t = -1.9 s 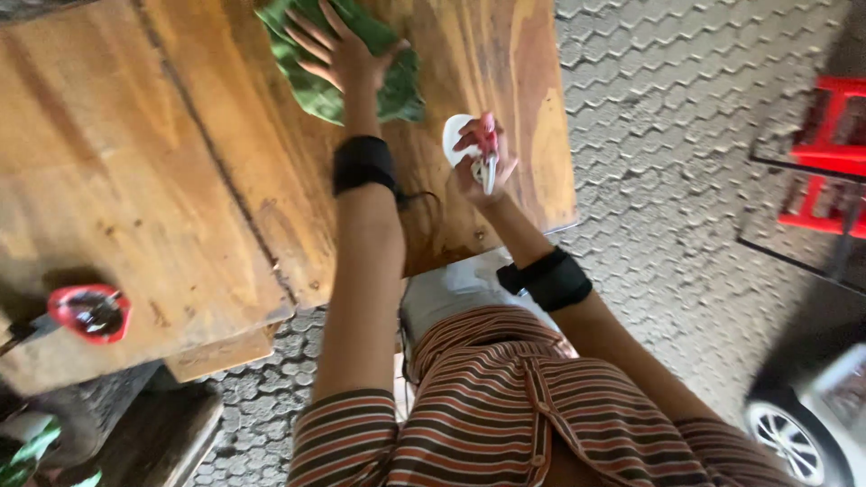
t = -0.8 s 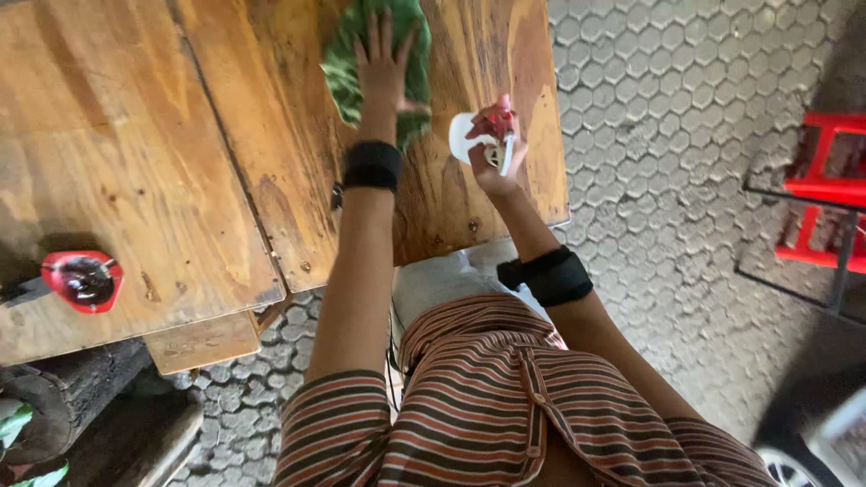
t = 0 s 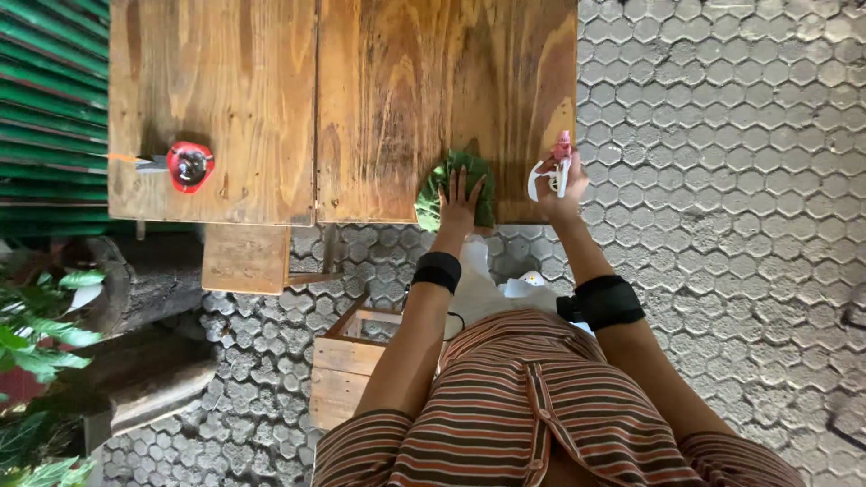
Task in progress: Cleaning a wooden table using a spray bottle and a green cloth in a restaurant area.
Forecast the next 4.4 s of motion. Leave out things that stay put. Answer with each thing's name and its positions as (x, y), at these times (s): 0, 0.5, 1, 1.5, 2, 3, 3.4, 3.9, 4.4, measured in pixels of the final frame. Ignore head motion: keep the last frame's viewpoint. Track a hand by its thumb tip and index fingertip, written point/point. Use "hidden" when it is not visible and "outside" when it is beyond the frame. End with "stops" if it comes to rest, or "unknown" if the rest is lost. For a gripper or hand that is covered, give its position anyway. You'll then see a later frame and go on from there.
green cloth: (456, 191) (446, 193) (461, 151) (485, 85) (492, 82) (467, 176) (460, 173) (473, 166) (494, 114)
white spray bottle with pink nozzle: (552, 170) (546, 186) (544, 154) (551, 157) (560, 152) (537, 169) (531, 172) (542, 196) (549, 201)
left hand: (481, 222)/(480, 170) (484, 232)/(470, 171) (497, 184)/(487, 119) (521, 118)/(510, 56) (531, 98)/(514, 51) (500, 213)/(493, 150) (490, 213)/(484, 149) (497, 208)/(497, 135) (519, 153)/(516, 85)
right hand: (541, 167)/(551, 149) (535, 179)/(544, 162) (540, 158)/(546, 137) (552, 160)/(555, 144) (556, 160)/(565, 138) (529, 162)/(538, 150) (521, 170)/(534, 152) (532, 190)/(545, 178) (542, 204)/(549, 192)

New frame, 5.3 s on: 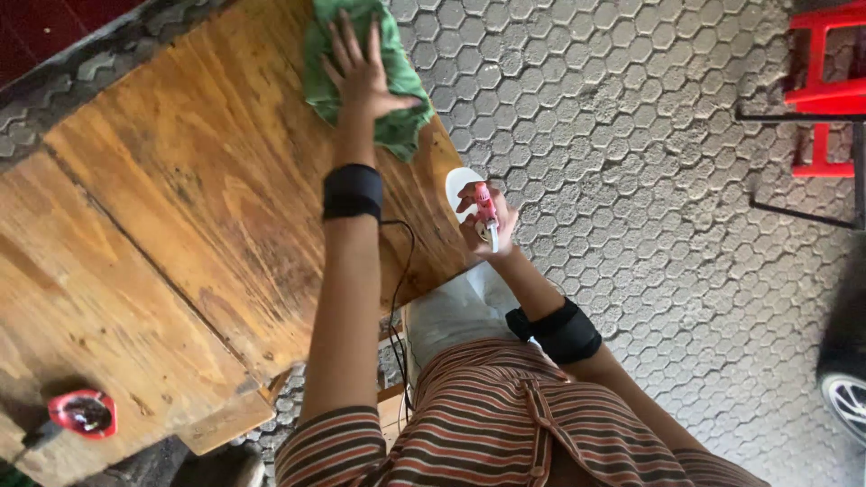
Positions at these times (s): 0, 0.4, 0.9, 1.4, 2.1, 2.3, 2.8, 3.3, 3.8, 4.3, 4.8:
green cloth: (363, 73) (405, 134) (399, 170) (382, 170) (331, 57) (319, 28) (335, 27) (365, 122) (355, 174) (320, 175) (323, 189)
white spray bottle with pink nozzle: (474, 202) (482, 213) (529, 214) (507, 193) (501, 158) (494, 180) (497, 196) (467, 181) (433, 76) (400, 109) (397, 109)
left hand: (416, 99)/(367, 12) (455, 158)/(422, 88) (456, 189)/(414, 138) (435, 176)/(362, 132) (387, 59)/(296, 2) (370, 37)/outside (378, 69)/outside (400, 176)/(395, 83) (402, 207)/(380, 153) (364, 171)/(303, 140) (367, 172)/(277, 149)
right hand: (470, 211)/(472, 191) (479, 217)/(480, 199) (518, 205)/(502, 187) (489, 171)/(488, 161) (497, 144)/(481, 124) (488, 159)/(477, 147) (492, 188)/(481, 172) (464, 164)/(446, 126) (393, 38)/(407, 36) (351, 77)/(338, 45) (356, 78)/(358, 71)

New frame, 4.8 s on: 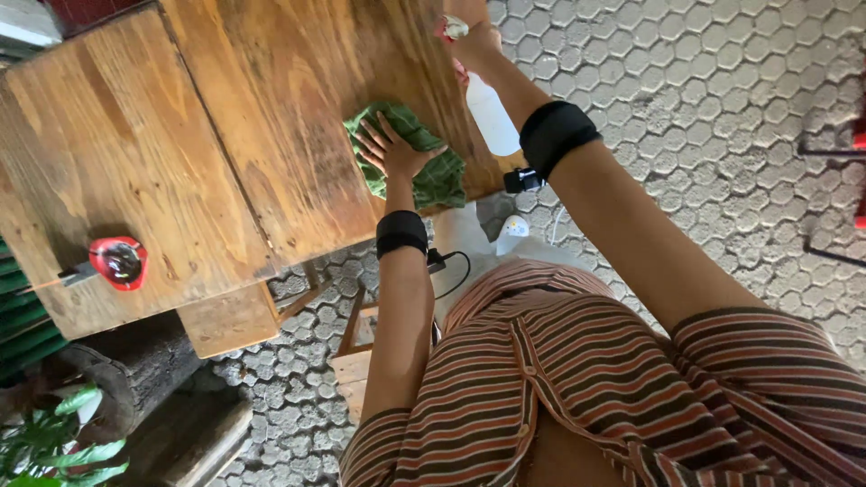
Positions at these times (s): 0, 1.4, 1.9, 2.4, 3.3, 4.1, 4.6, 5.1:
green cloth: (402, 156) (401, 140) (406, 139) (398, 127) (402, 132) (405, 124) (419, 126) (454, 158)
white spray bottle with pink nozzle: (486, 100) hidden hidden (463, 87) (493, 163) (500, 249) (493, 238) (540, 187)
left hand: (446, 148)/(375, 111) (447, 141)/(387, 94) (450, 148)/(393, 94) (452, 145)/(390, 93) (446, 139)/(392, 85) (450, 124)/(403, 77) (464, 144)/(440, 78) (503, 183)/(474, 113)

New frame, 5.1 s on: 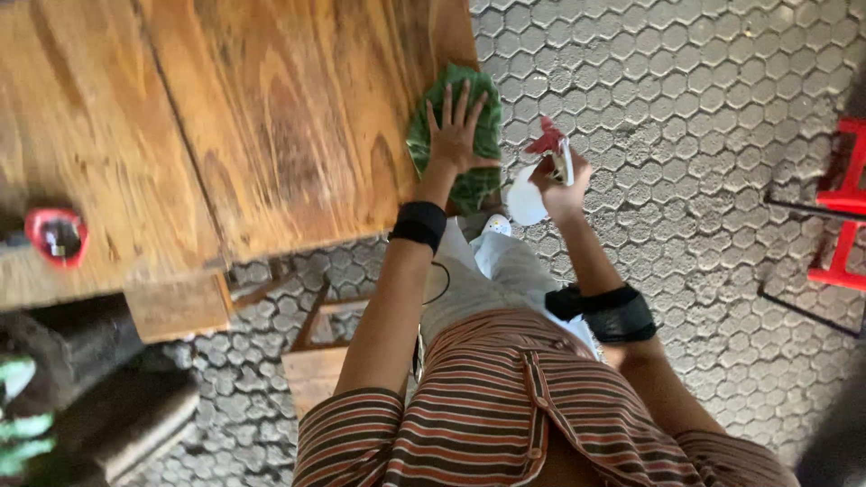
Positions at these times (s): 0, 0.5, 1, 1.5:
green cloth: (455, 135) (462, 153) (476, 143) (484, 59)
white spray bottle with pink nozzle: (536, 181) (547, 147) (560, 145) (568, 124)
left hand: (499, 169)/(483, 92) (502, 186)/(486, 131) (518, 156)/(490, 94) (526, 81)/(508, 1)
right hand: (531, 173)/(532, 138) (541, 138)/(534, 115) (557, 141)/(550, 118) (566, 130)/(569, 103)

